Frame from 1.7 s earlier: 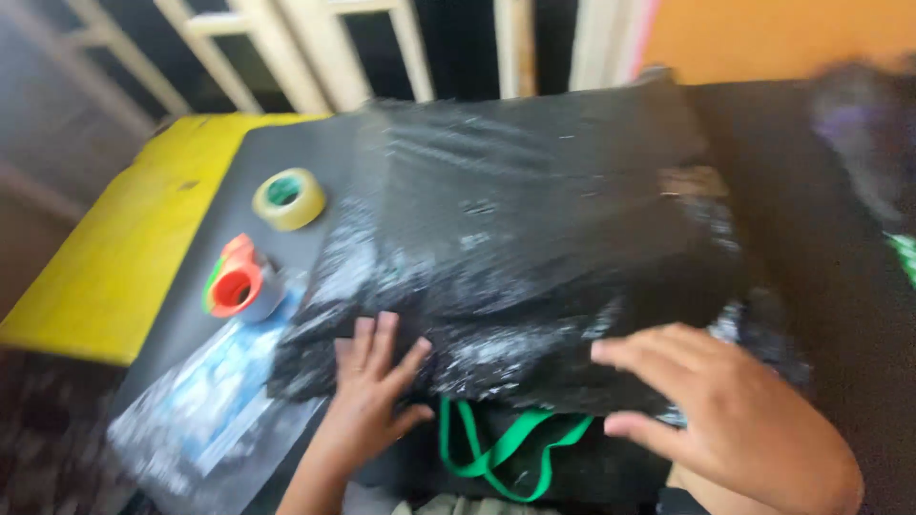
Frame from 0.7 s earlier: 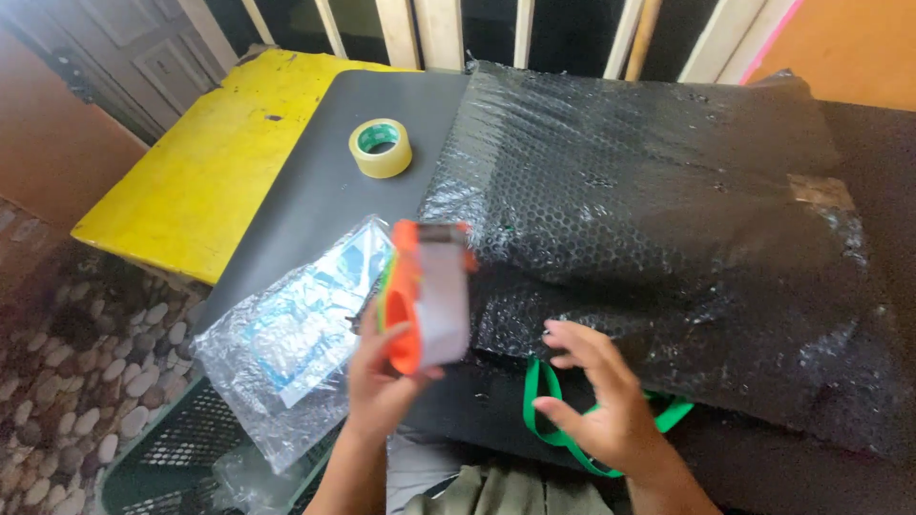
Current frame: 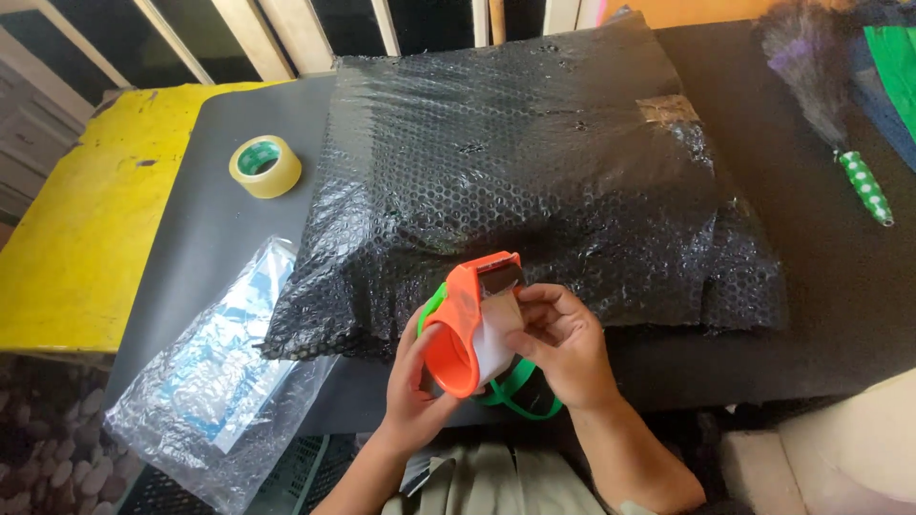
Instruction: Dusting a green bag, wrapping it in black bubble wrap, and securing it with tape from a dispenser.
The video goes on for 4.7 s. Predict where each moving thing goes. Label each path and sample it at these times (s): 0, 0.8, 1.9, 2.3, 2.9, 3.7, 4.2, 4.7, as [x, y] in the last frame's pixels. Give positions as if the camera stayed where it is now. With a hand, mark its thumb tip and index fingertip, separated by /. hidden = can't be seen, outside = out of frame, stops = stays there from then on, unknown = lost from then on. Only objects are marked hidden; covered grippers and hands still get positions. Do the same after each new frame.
orange and green tape dispenser: [465, 323] [448, 312] [452, 318] [464, 316] [446, 339] [437, 344] [450, 359] [450, 365]
used-up white tape roll: [494, 340] [476, 340] [461, 355] [470, 351] [463, 369] [457, 368] [471, 384] [472, 393]
left hand: [475, 381]/[443, 325] [465, 390]/[429, 321] [434, 379]/[432, 308] [443, 372]/[450, 314] [423, 344]/[444, 323] [413, 355]/[438, 334] [424, 372]/[441, 341] [424, 382]/[434, 343]
right hand: [508, 337]/[522, 299] [498, 346]/[505, 338] [479, 369]/[482, 364] [482, 342]/[474, 331] [478, 369]/[478, 361] [475, 363]/[477, 360] [484, 372]/[502, 337] [471, 396]/[463, 369]

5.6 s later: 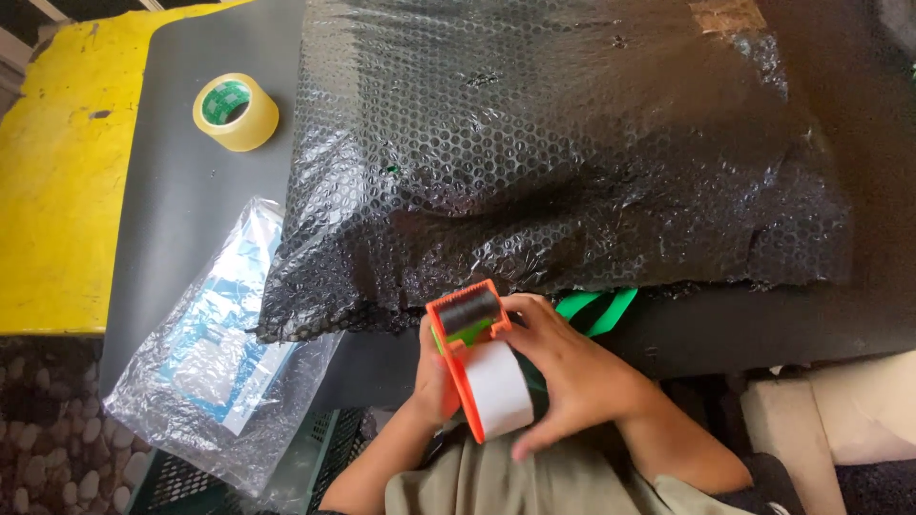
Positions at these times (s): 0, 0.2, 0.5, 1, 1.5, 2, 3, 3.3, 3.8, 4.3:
orange and green tape dispenser: [471, 351] [471, 344] [482, 343] [498, 353] [502, 315] [488, 314] [496, 300] [496, 301] [473, 282] [478, 289]
used-up white tape roll: [498, 388] [503, 383] [520, 380] [545, 390] [534, 355] [508, 360] [519, 336] [513, 342] [479, 317] [477, 319]
left hand: [438, 361]/[457, 312] [436, 347]/[464, 305] [449, 346]/[474, 309] [465, 356]/[487, 315] [476, 371]/[480, 292] [481, 372]/[476, 282] [490, 338]/[498, 282] [477, 336]/[492, 289] [435, 310]/[476, 283] [421, 309]/[476, 303]
right hand: [511, 459]/[480, 335] [508, 439]/[483, 330] [528, 437]/[492, 327] [550, 455]/[504, 336] [530, 423]/[524, 316] [522, 405]/[511, 309] [538, 388]/[516, 297] [534, 393]/[513, 302] [492, 360]/[499, 323] [481, 362]/[497, 349]

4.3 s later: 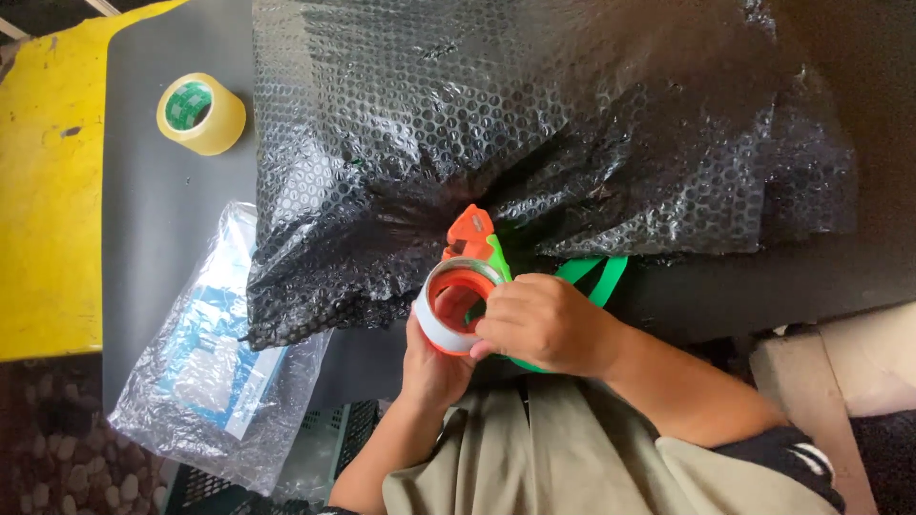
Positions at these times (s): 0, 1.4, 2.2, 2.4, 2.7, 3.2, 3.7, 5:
orange and green tape dispenser: [467, 272] [460, 295] [421, 307] [428, 315] stops
used-up white tape roll: [461, 306] [491, 276] [611, 265] [550, 282] [399, 459] [342, 468] [310, 514] [33, 413]
left hand: [409, 298]/[466, 286] [490, 331]/[436, 312] [439, 350]/[370, 313] [421, 385]/[349, 331] [381, 453]/[371, 412] [326, 482]/[326, 458] outside [34, 431]/[70, 434]
right hand: [467, 350]/[484, 334] [489, 314]/[499, 315] [595, 318]/[601, 288] [550, 345]/[552, 321] [439, 466]/[417, 465] [427, 439]/[402, 426] [442, 410]/[416, 391] [436, 409]/[414, 384]

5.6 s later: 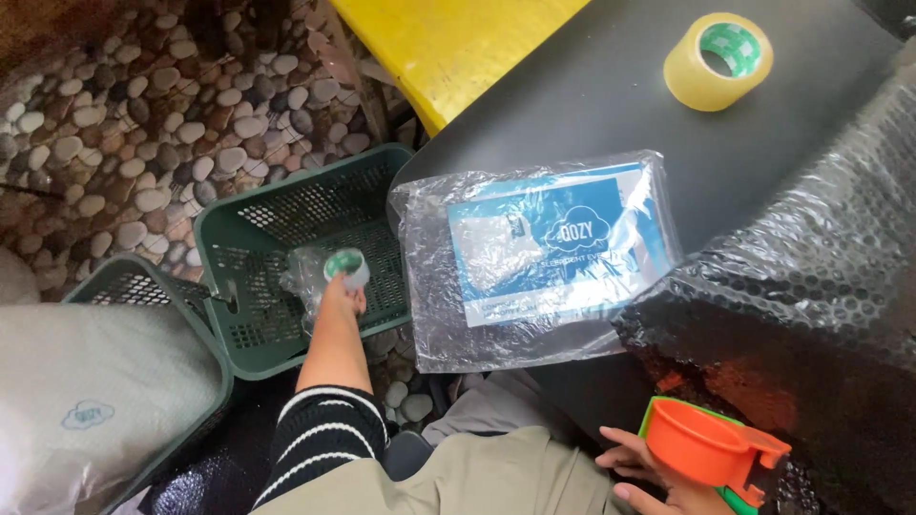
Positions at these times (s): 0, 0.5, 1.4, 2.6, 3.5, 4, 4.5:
orange and green tape dispenser: [711, 449] [711, 449] [711, 449] [711, 449] [719, 478] [741, 505] [751, 512]
full yellowish clear tape roll: [717, 61] [717, 61] [717, 53] outside outside outside outside
left hand: [341, 266]/[349, 280] [284, 172]/[312, 167] [695, 95]/[708, 62] outside/[721, 417] outside/[741, 510] outside/[749, 492] outside/[738, 495]
right hand: [617, 486]/[605, 430] [623, 489]/[611, 434] [671, 498]/[653, 451] [721, 500]/[695, 484] outside/[716, 484] outside outside

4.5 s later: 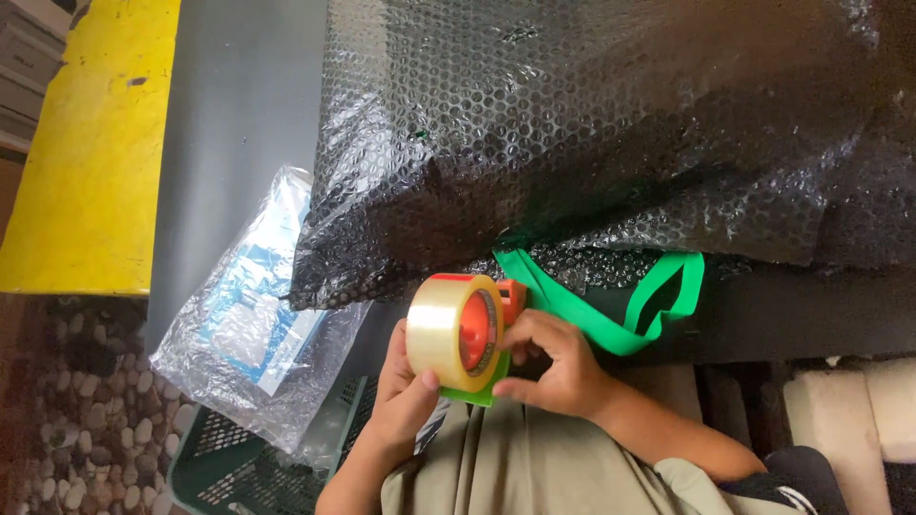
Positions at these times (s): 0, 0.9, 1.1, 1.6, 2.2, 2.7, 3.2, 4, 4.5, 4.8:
orange and green tape dispenser: [472, 329] [488, 298] [487, 300] [486, 297] [482, 309] [481, 187] outside [469, 51] [527, 106] [525, 103]
full yellowish clear tape roll: [455, 333] [495, 317] [492, 317] [490, 317] [472, 326] [457, 243] outside [518, 54] [545, 59] [541, 52]
left hand: [434, 378]/[439, 333] [507, 371]/[503, 341] [507, 368]/[504, 347] [488, 357]/[498, 325] [429, 326]/[471, 288] [445, 370]/[460, 211] [538, 94]/[533, 79] [559, 159]/[513, 94] [516, 177]/[560, 2] [504, 133]/outside
right hand: [495, 389]/[504, 354] [514, 373]/[527, 320] [512, 368]/[509, 346] [521, 360]/[520, 341] [539, 359]/[544, 360] [703, 310]/[673, 268] [595, 92]/[618, 22] [576, 84]/[578, 74] [579, 146]/outside [566, 154]/outside

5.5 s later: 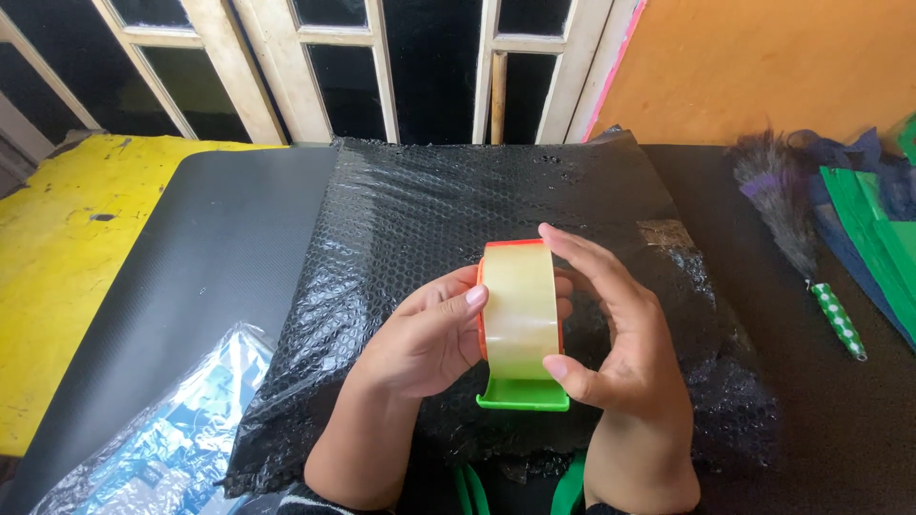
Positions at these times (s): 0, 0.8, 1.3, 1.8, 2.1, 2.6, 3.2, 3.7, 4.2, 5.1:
orange and green tape dispenser: [512, 326] [510, 349] [518, 355] [519, 351] [525, 348] [500, 302] [529, 303] [535, 299] [540, 254] [509, 206]
full yellowish clear tape roll: [520, 310] [552, 396] [548, 408] [542, 395] [553, 388] [535, 322] [566, 330] [577, 324] [676, 293] [577, 251]
left hand: [484, 293]/[537, 274] [516, 329]/[536, 348] [526, 321]/[531, 352] [527, 313]/[531, 344] [537, 309]/[537, 343] [484, 283]/[513, 258] [511, 301]/[532, 272] [510, 296]/[542, 257] [504, 316]/[532, 305] [536, 329]/[545, 299]
right hand: [549, 361]/[549, 242] [568, 455]/[541, 345] [550, 467]/[542, 362] [553, 443]/[536, 345] [565, 435]/[544, 339] [501, 421]/[554, 264] [524, 398]/[593, 251] [524, 400]/[624, 254] [638, 379]/[759, 266] [565, 326]/[641, 265]

